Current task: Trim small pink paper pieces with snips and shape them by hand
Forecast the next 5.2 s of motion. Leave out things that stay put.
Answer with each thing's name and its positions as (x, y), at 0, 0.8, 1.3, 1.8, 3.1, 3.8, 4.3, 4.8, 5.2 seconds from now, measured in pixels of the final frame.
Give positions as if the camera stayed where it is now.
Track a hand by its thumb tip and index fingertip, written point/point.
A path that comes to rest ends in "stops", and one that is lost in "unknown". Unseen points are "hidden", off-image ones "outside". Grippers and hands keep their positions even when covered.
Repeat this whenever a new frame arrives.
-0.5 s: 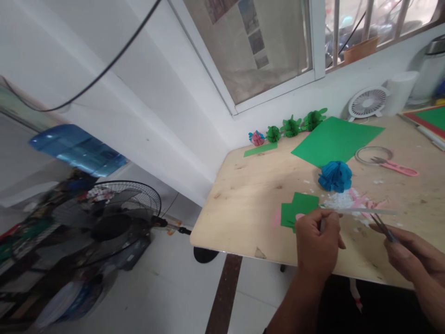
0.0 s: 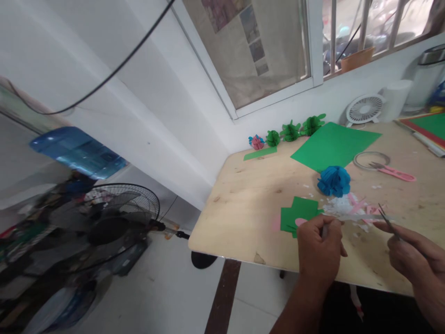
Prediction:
blue-handled snips: (391, 228) (391, 226) (391, 226) (392, 227) (383, 233) stops
right hand: (390, 243)/(381, 227) (390, 241)/(380, 229) (389, 241)/(380, 228) (394, 241)/(388, 230) (383, 249)/(372, 234) (388, 252)/(381, 237) (385, 251)/(378, 238) (384, 248)/(377, 236) (384, 248)/(375, 233)

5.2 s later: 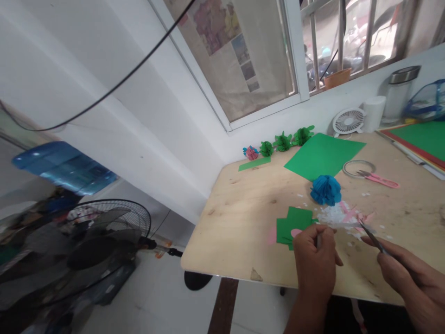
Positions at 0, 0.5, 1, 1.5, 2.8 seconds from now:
blue-handled snips: (373, 238) (377, 238) (374, 240) (372, 237) (385, 239)
right hand: (377, 256)/(367, 241) (379, 255)/(374, 241) (374, 256)/(369, 244) (375, 253)/(368, 242) (385, 253)/(372, 243)

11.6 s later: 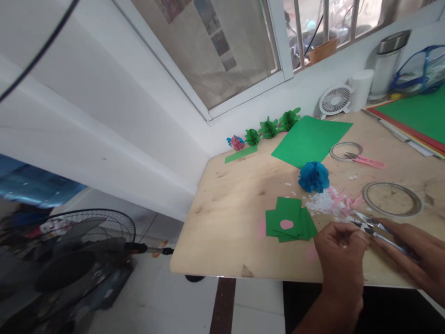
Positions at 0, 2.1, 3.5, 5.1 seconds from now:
blue-handled snips: (381, 235) (403, 213) (393, 212) (393, 212)
small white tape piece: hidden hidden (380, 242) (374, 233)
left hand: (364, 233)/(362, 234) (367, 232)/(362, 237) (380, 249)/(376, 251) (361, 239)/(362, 247)
right hand: (386, 249)/(371, 218) (405, 242)/(394, 221) (385, 245)/(386, 246) (381, 241)/(379, 237)

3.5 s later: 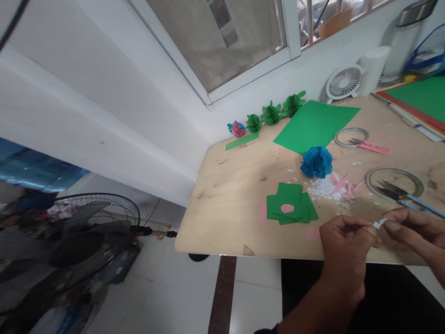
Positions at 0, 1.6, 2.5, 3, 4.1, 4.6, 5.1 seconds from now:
small white tape piece: (379, 224) (374, 216) (355, 229) (362, 222) (358, 229) (347, 230) hidden
left hand: (379, 229)/(375, 230) (361, 219)/(361, 227) (353, 231)/(354, 238) (341, 231)/(342, 233) (322, 250)/(322, 238) (314, 230)/(314, 234) (320, 228)/(315, 235)
right hand: (384, 226)/(383, 228) (380, 222)/(377, 220) (360, 232)/(361, 231) (363, 233)/(362, 221) (354, 238)/(354, 228) (347, 236)/(344, 229) (355, 253)/(343, 234)

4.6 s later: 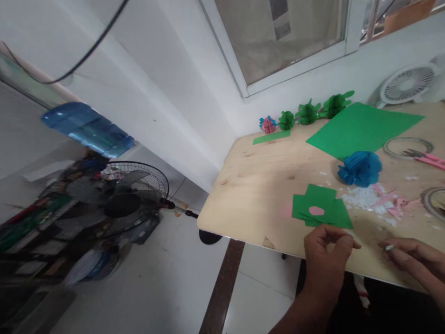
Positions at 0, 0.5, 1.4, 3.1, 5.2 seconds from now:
pink paper oval: (316, 211) (316, 211) (316, 211) (334, 218) (393, 242)
left hand: (351, 236)/(350, 242) (364, 235)/(355, 241) (379, 240)/(364, 247) (342, 218)/(337, 219) (413, 249)/(395, 254)
right hand: (390, 254)/(383, 246) (398, 274)/(383, 250) (398, 261)/(379, 246) (406, 254)/(389, 235) unknown

